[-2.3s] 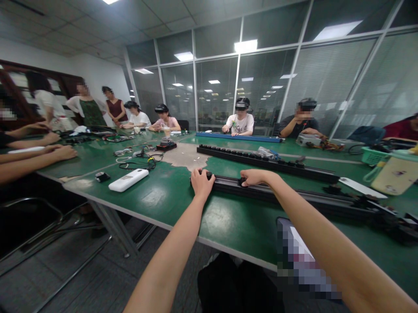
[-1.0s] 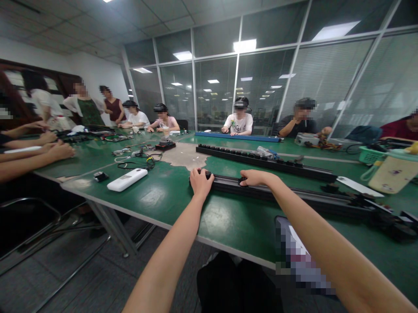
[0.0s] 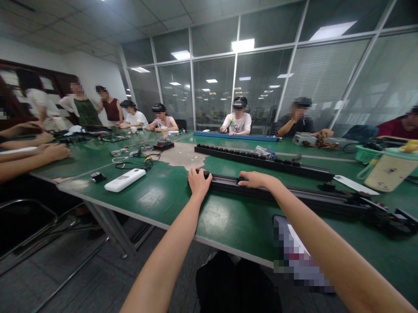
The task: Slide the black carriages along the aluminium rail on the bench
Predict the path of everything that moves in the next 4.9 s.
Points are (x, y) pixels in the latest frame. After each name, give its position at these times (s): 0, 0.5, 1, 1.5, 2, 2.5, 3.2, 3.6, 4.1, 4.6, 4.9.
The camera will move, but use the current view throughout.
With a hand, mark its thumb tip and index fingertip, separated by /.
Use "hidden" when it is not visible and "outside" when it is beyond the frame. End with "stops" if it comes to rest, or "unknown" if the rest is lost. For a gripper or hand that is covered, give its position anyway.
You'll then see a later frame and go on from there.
small black rail carriage: (242, 179) (245, 180) (244, 179) (246, 180) (246, 180) (247, 180) (249, 180) (249, 180) (252, 180) stops
right hand: (240, 184)/(239, 179) (242, 184)/(242, 181) (242, 184)/(242, 181) (243, 184)/(243, 181) (244, 184)/(244, 181) (246, 185)/(244, 182) (247, 185)/(245, 181) stops

